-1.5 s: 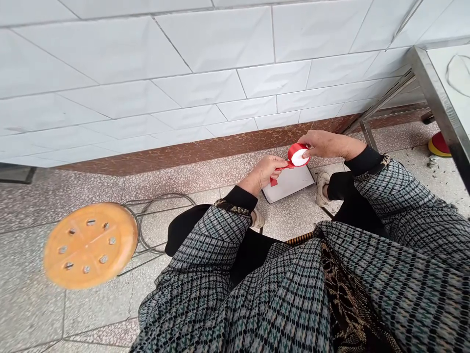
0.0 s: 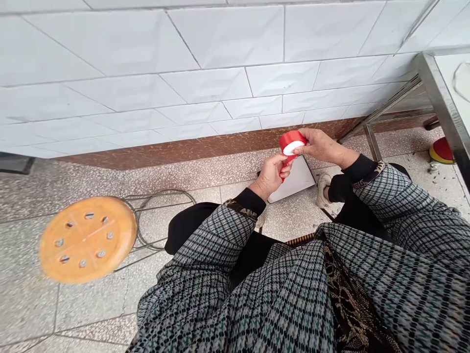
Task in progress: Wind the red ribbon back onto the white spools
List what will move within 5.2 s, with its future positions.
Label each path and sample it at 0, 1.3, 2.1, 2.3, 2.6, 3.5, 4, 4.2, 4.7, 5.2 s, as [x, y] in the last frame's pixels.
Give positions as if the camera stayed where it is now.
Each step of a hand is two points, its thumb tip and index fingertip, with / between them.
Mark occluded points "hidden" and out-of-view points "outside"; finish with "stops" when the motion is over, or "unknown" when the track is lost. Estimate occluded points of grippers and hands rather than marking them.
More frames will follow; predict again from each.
white spool of red ribbon: [292, 144] [299, 157] [288, 149] [286, 148] [286, 149] [285, 152] [286, 150] [286, 149] [289, 150] [290, 148]
left hand: [289, 157]/[288, 158] [295, 151]/[292, 167] [280, 140]/[289, 153] [279, 140]/[286, 153] [284, 143]/[283, 157] [284, 145]/[281, 158] [284, 142]/[282, 157] [286, 141]/[285, 156] [286, 143]/[286, 156] [281, 141]/[287, 154]
right hand: [290, 153]/[291, 146] [303, 162]/[302, 156] [289, 150]/[289, 143] [291, 148]/[288, 136] [295, 143]/[294, 146] [294, 147]/[292, 151] [294, 146]/[293, 147] [294, 145]/[294, 147] [294, 153]/[289, 146] [288, 156]/[285, 146]

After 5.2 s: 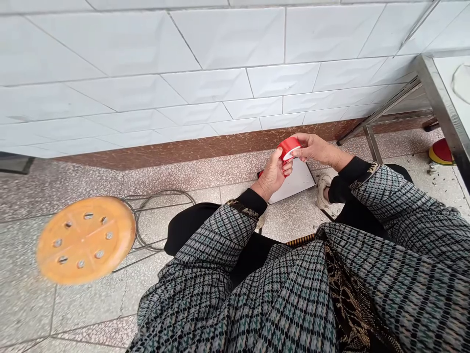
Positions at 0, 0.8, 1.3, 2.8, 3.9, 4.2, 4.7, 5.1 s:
white spool of red ribbon: [290, 148] [309, 130] [330, 100] [323, 61] [316, 117] [313, 140] [310, 152] [309, 152]
left hand: [282, 141]/[288, 154] [297, 160]/[295, 162] [296, 151]/[301, 152] [306, 124]/[302, 117] [301, 134]/[297, 138] [301, 140]/[302, 144] [297, 148]/[295, 149] [298, 155]/[293, 158]
right hand: [288, 156]/[286, 146] [311, 135]/[307, 134] [325, 106]/[326, 104] [316, 59]/[314, 61] [311, 116]/[317, 119] [307, 139]/[312, 141] [312, 150]/[312, 154] [309, 147]/[304, 154]

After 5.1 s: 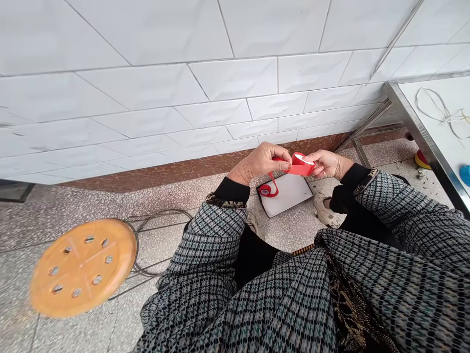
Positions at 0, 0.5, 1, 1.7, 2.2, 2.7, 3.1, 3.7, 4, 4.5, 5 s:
white spool of red ribbon: [303, 164] [304, 167] [301, 165] [300, 153] [300, 152] [298, 154] [299, 154] [307, 139] [307, 143] [308, 149] [306, 158]
left hand: [293, 167]/[289, 170] [293, 163]/[289, 165] [298, 152]/[288, 152] [292, 144]/[304, 142] [295, 141]/[303, 148] [293, 142]/[296, 153] [295, 150]/[293, 161] [301, 152]/[297, 158] [302, 151]/[293, 161] [301, 158]/[293, 163] [304, 153]/[292, 167]
right hand: [302, 160]/[299, 166] [304, 163]/[303, 168] [302, 161]/[297, 169] [293, 157]/[293, 158] [291, 156]/[289, 157] [295, 156]/[290, 136] [298, 160]/[292, 150] [307, 145]/[300, 136] [307, 146]/[303, 141] [309, 151]/[304, 145] [306, 161]/[300, 157]

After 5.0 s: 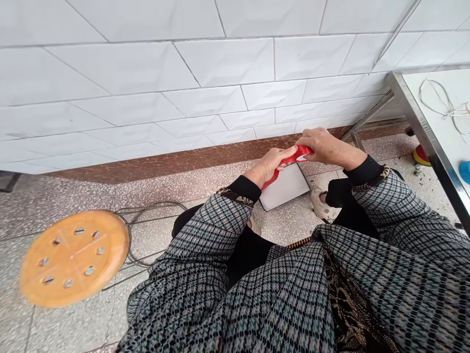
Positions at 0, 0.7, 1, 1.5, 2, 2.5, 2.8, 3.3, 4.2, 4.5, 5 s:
white spool of red ribbon: [303, 152] [298, 150] [297, 151] [293, 143] [295, 143] [300, 142] [303, 146] [299, 156] [297, 152] [290, 142] [291, 138]
left hand: [301, 146]/[288, 160] [299, 147]/[292, 158] [300, 144]/[293, 156] [289, 131]/[292, 145] [291, 134]/[292, 146] [292, 143]/[291, 150] [296, 154]/[289, 155] [304, 147]/[284, 161] [299, 143]/[292, 155] [283, 132]/[288, 147] [284, 148]/[282, 153]
right hand: [303, 155]/[296, 150] [293, 155]/[294, 150] [292, 156]/[292, 150] [291, 150]/[294, 144] [291, 150]/[295, 143] [302, 146]/[306, 141] [306, 150]/[307, 145] [304, 155]/[301, 152] [299, 152]/[298, 149] [287, 147]/[289, 142] [291, 141]/[289, 139]

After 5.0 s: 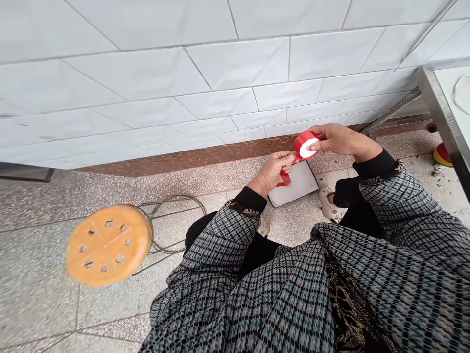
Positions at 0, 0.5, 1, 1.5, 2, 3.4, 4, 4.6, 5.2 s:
white spool of red ribbon: [306, 145] [309, 161] [304, 151] [300, 143] [307, 146] [299, 148] [296, 147] [305, 146] [303, 154]
left hand: [298, 155]/[295, 160] [306, 148]/[297, 167] [300, 139]/[298, 158] [289, 136]/[295, 153] [302, 160]/[297, 161] [289, 136]/[299, 151] [285, 134]/[299, 150] [300, 155]/[294, 157] [300, 141]/[298, 155]
right hand: [306, 149]/[303, 146] [310, 161]/[310, 160] [302, 155]/[302, 151] [298, 147]/[298, 143] [306, 151]/[307, 146] [297, 153]/[298, 146] [295, 151]/[293, 144] [303, 150]/[307, 146] [302, 155]/[298, 150]

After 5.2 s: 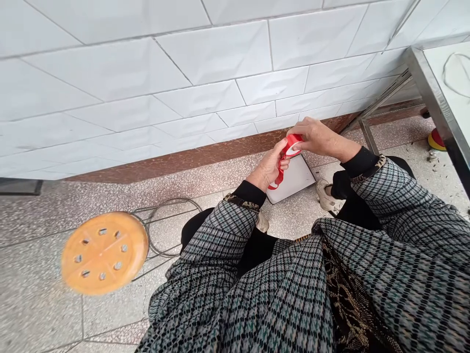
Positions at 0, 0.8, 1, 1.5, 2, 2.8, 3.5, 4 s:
white spool of red ribbon: [293, 146] [287, 136] [292, 132] [294, 146] [289, 141] [292, 130] [291, 144] [287, 136]
left hand: [289, 133]/[288, 147] [279, 134]/[284, 145] [286, 144]/[281, 149] [289, 132]/[290, 150] [280, 129]/[287, 146] [289, 144]/[286, 150] [286, 132]/[286, 149] [278, 133]/[284, 149]
right hand: [292, 147]/[288, 142] [288, 143]/[286, 136] [291, 141]/[290, 135] [297, 148]/[298, 145] [290, 147]/[289, 141] [291, 135]/[290, 131] [291, 147]/[292, 142] [288, 139]/[287, 134]

